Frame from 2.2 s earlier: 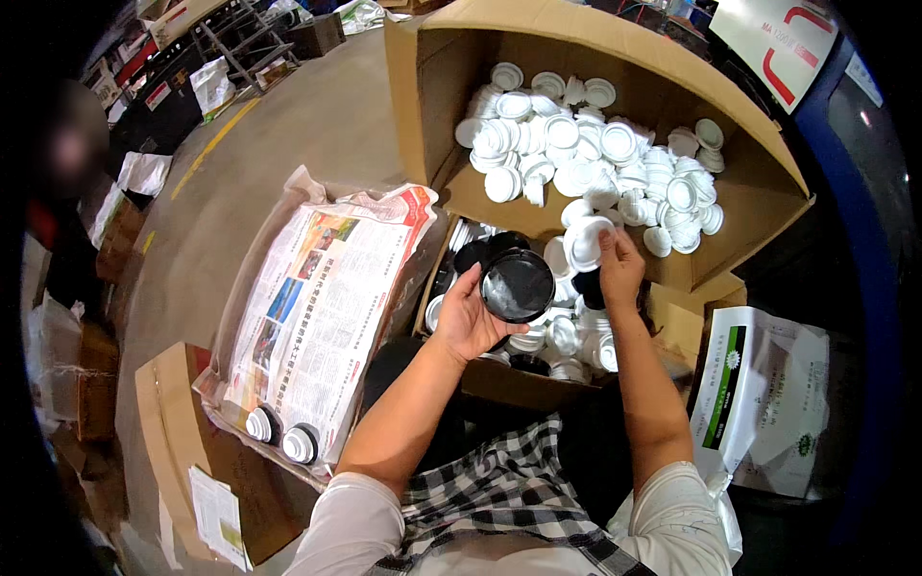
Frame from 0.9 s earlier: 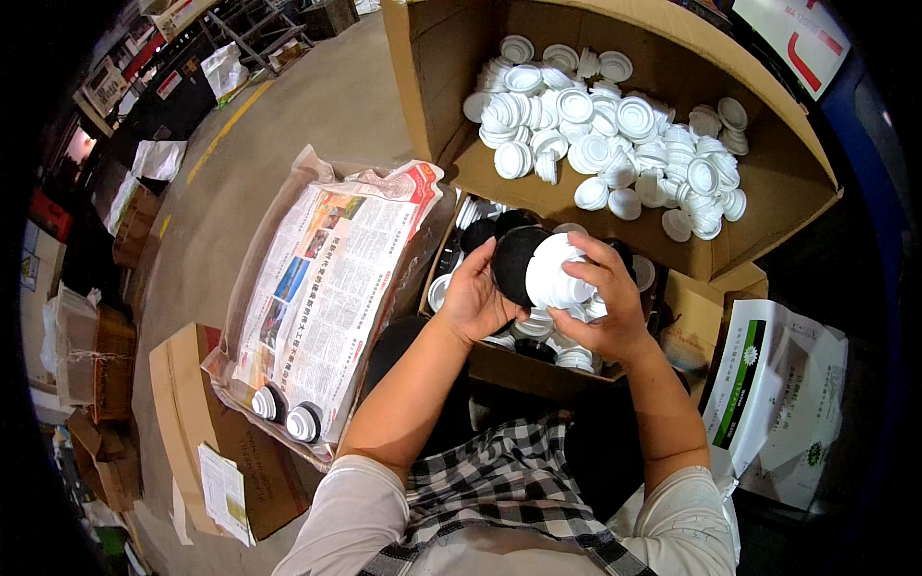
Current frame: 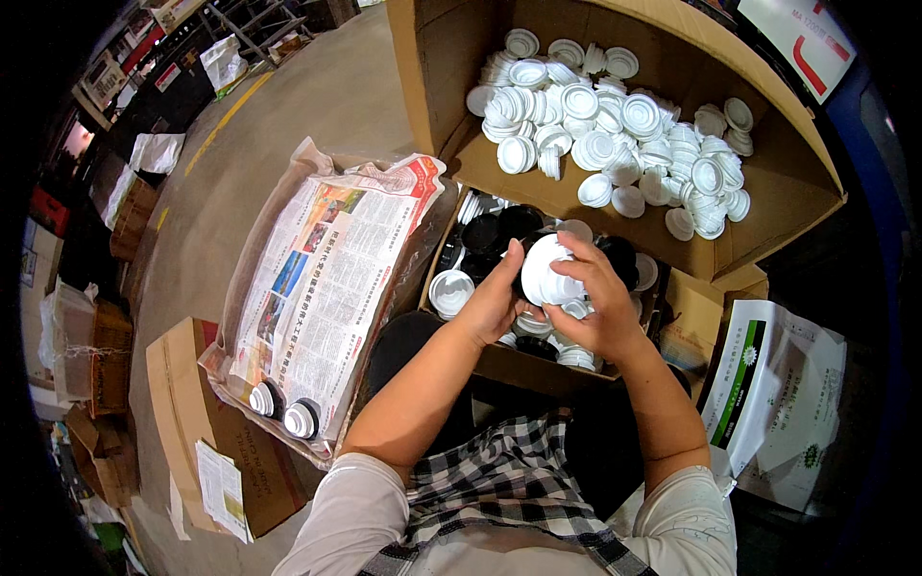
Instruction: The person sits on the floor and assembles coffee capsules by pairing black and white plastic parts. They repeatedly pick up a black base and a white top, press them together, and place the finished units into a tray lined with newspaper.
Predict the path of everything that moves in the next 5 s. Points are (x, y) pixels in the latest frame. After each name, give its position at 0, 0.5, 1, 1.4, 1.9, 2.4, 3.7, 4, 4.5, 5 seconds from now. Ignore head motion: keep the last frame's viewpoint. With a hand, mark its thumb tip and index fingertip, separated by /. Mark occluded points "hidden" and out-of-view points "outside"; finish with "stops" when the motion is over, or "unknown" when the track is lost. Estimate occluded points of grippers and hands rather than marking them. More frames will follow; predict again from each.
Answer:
black round plastic base: (527, 265) (561, 256) (563, 239) (326, 313) (321, 378) (320, 417) stops
white ridged plastic top: (550, 271) (569, 277) (565, 256) (332, 338) (319, 430) stops
black round plastic base: hidden hidden hidden hidden hidden hidden (518, 231) (524, 292) (481, 282) (390, 380)
white ridged plastic top: (594, 192) (594, 192) (594, 192) (594, 192) (594, 192) (594, 192) (594, 192) (594, 191) (551, 228) (471, 353)
left hand: (518, 247)/(551, 254) (568, 268)/(561, 240) (543, 227)/(545, 244) (325, 327)/(323, 313) (314, 409)/(315, 403) (309, 410)/(309, 400) (514, 237)/(503, 222) (522, 273)/(513, 265) (435, 274)/(481, 265) (334, 369)/(396, 348)
right hand: (553, 306)/(560, 266) (589, 240)/(575, 238) (589, 232)/(575, 238) (594, 233)/(561, 237) (554, 257)/(532, 271) (555, 259)/(535, 273) (617, 193)/(633, 195) (591, 195)/(609, 190) (564, 214)/(566, 201) (518, 296)/(496, 274)

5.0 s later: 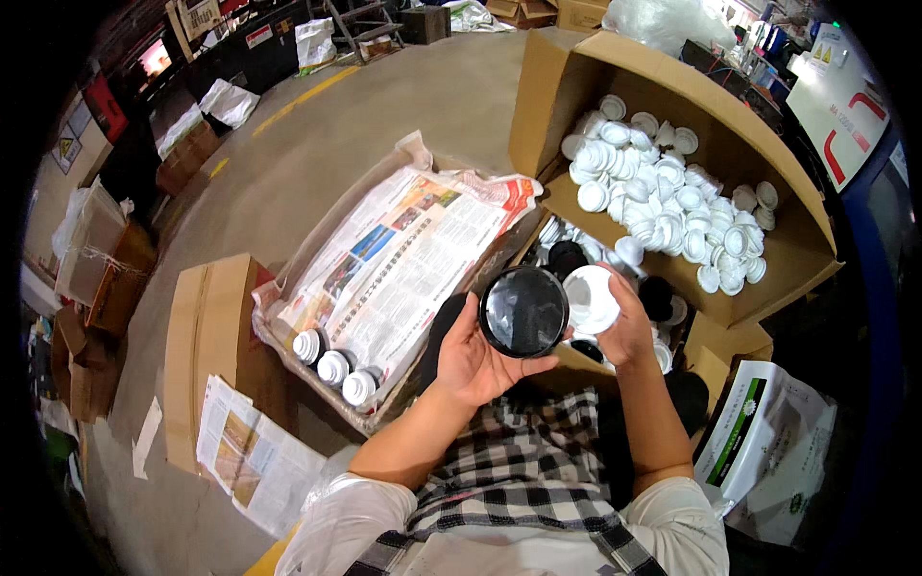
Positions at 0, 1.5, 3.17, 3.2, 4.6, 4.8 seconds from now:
black round plastic base: (523, 311) (563, 365) hidden hidden (303, 316) (303, 316)
white ridged plastic top: (589, 300) (585, 380) (292, 307) (292, 304) (291, 322) (291, 322)
left hand: (474, 294)/(535, 286) (539, 364)/(574, 360) (295, 296)/(287, 295) (288, 295)/(282, 294) (545, 255)/(544, 244) (528, 266)/(516, 249)
right hand: (613, 278)/(594, 264) (571, 409)/(599, 358) (595, 331)/(572, 329) (593, 337)/(571, 338) (657, 370)/(649, 371) (672, 369)/(665, 372)

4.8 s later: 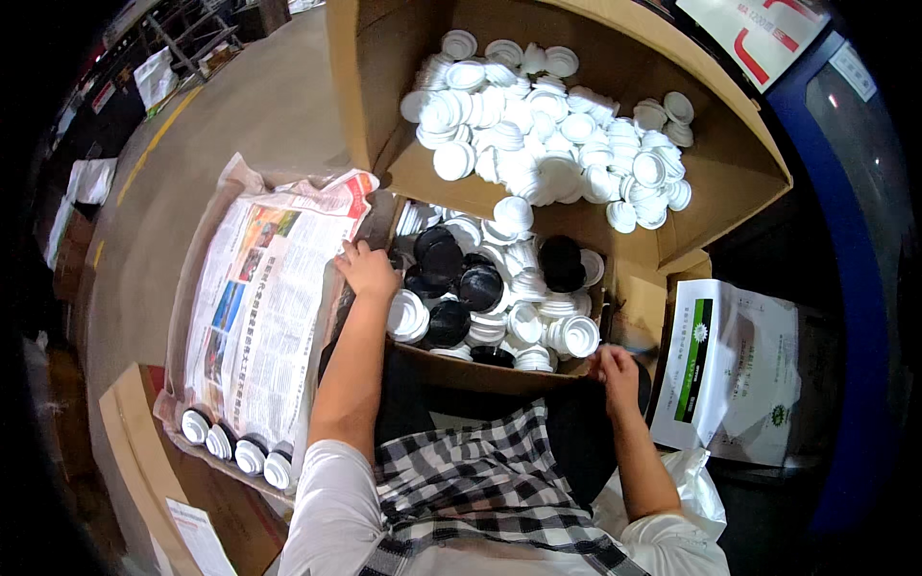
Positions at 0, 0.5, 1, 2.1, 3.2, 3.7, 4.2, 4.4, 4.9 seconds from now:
black round plastic base: (447, 323) (446, 326) (418, 352) (461, 432) (463, 422) (482, 367) (256, 371) (258, 400) (275, 422)
white ridged plastic top: hidden hidden (548, 228) (521, 467) (489, 452) (484, 397) (266, 398) (261, 419) (269, 432)
left hand: (396, 271)/(377, 254) (415, 329)/(414, 319) (373, 332)/(427, 318) (380, 429)/(462, 410) (489, 459)/(471, 412) (452, 364)/(461, 375) (250, 386)/(248, 376) (245, 405)/(242, 398) (276, 349)/(269, 334)
right hand: (601, 345)/(594, 348) (562, 178)/(573, 168) (559, 232)/(563, 214) (519, 497)/(543, 464) (491, 511)/(501, 432) (511, 366)/(494, 356) (523, 348)/(494, 336) (502, 359)/(480, 362) (556, 317)/(543, 320)

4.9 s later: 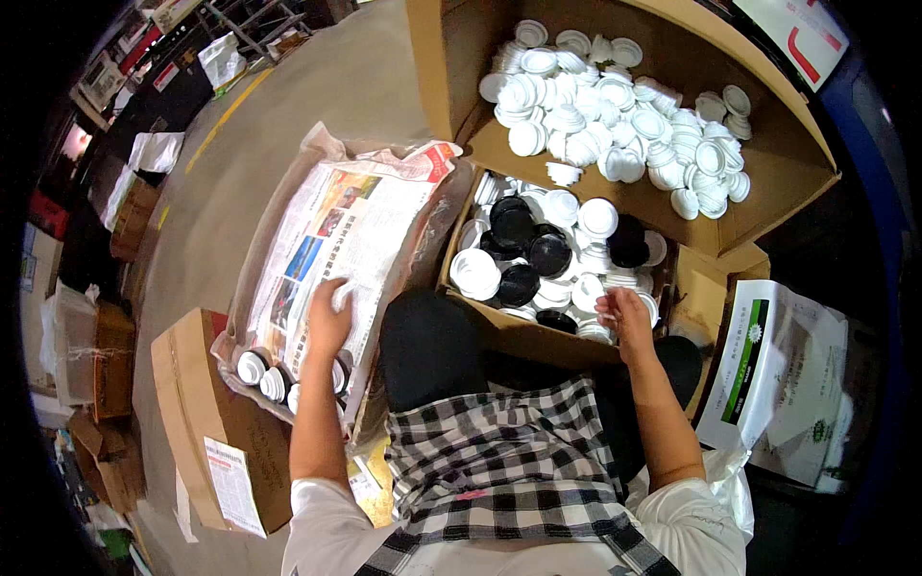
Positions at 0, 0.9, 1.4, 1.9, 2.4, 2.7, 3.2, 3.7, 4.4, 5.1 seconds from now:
black round plastic base: hidden (508, 242) (537, 319) (533, 360) (534, 363) (528, 364) (564, 362) (494, 337) (289, 333) (261, 337)
white ridged plastic top: hidden (578, 212) (606, 318) (576, 388) (569, 395) (561, 393) (570, 393) (513, 358) (283, 347) (264, 320)
left hand: (348, 296)/(343, 282) (487, 230)/(504, 230) (483, 298)/(539, 289) (503, 358)/(547, 321) (505, 371)/(544, 324) (539, 399)/(540, 326) (576, 395)/(563, 344) (520, 358)/(499, 317) (274, 339)/(267, 335) (281, 325)/(268, 312)
right hand: (619, 289)/(607, 292) (608, 229)/(603, 202) (595, 348)/(612, 263) (549, 403)/(609, 325) (536, 415)/(605, 335) (527, 408)/(597, 338) (621, 345)/(586, 328) (582, 319)/(549, 295) (571, 335)/(564, 332) (547, 342)/(545, 340)

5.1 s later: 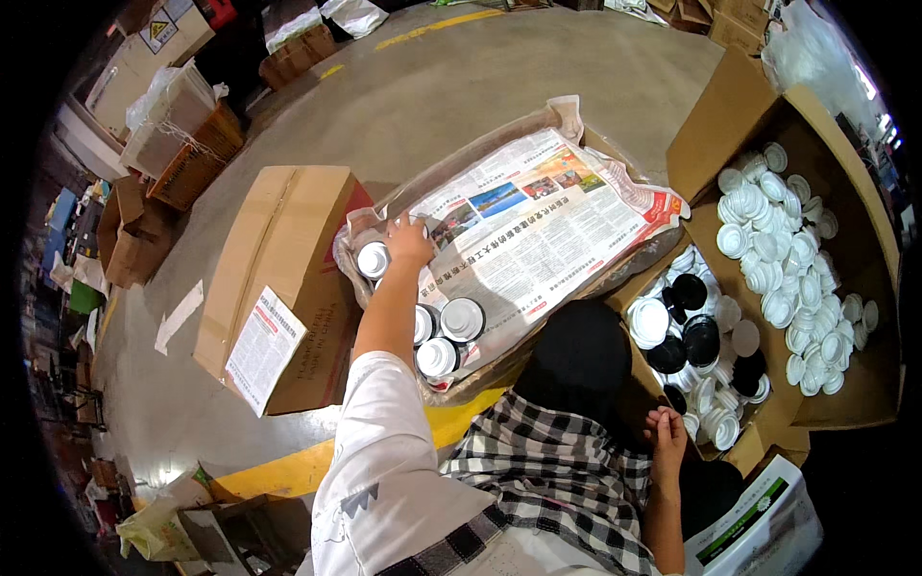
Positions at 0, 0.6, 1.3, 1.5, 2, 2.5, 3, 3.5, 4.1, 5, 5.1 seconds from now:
black round plastic base: (385, 252) (385, 252) (385, 252) (385, 252) (385, 252) (385, 252) (385, 252) (385, 252) (399, 264) stops
black round plastic base: (403, 240) (377, 227) (395, 232) (396, 229) (393, 232) (389, 234) (389, 234) (389, 234) (389, 234) (379, 239) (380, 237)
white ridged plastic top: (418, 228) (367, 228) (384, 232) (385, 229) (382, 230) (378, 231) (378, 231) (378, 231) (378, 231) (367, 239) (368, 236)
left hand: (427, 242)/(421, 221) (368, 242)/(372, 217) (386, 238)/(380, 219) (388, 230)/(379, 212) (392, 250)/(376, 219) (424, 288)/(415, 275) (453, 358)/(453, 346) (449, 367)/(453, 350) (408, 276)/(377, 254) (377, 250)/(369, 228) (379, 250)/(367, 226)
right hand: (665, 414)/(661, 410) (638, 409)/(639, 403) (623, 417)/(628, 406) (624, 421)/(629, 412) (622, 424)/(627, 414) stops

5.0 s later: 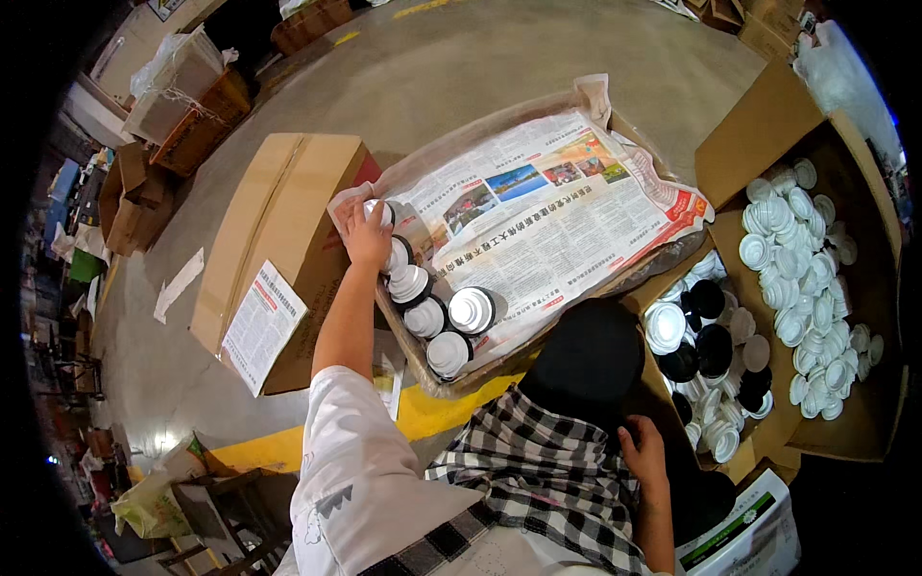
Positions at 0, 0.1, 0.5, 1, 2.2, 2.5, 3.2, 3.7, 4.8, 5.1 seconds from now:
black round plastic base: (486, 302) (486, 302) (486, 302) (486, 302) (486, 302) (486, 302) (478, 304) (488, 316) (505, 328) (505, 328)
white ridged plastic top: (470, 310) (470, 310) (470, 310) (470, 310) (470, 310) (470, 310) (464, 305) (473, 315) (492, 330) (492, 330)
black round plastic base: (678, 363) (678, 363) (678, 363) (678, 363) (678, 363) (678, 363) (678, 363) (678, 363) (672, 356) (689, 393)
white ridged plastic top: (755, 353) (755, 353) (755, 353) (755, 353) (755, 353) (755, 353) (755, 353) (755, 353) (724, 457) (733, 470)
left hand: (386, 225)/(378, 202) (388, 225)/(377, 199) (421, 293)/(414, 266) (431, 310)/(420, 302) (434, 303)/(424, 281) (434, 306)/(427, 290) (456, 312)/(461, 283) (473, 307)/(477, 269) (679, 352)/(691, 350) (676, 397)/(687, 375)
right hand: (624, 431)/(630, 420) (621, 429)/(628, 418) (629, 436)/(635, 428) (628, 438)/(634, 427) (627, 439)/(633, 428) (625, 440)/(633, 428) (644, 441)/(652, 428) (751, 371)/(759, 368) (723, 467)/(733, 439) (721, 485)/(741, 445)

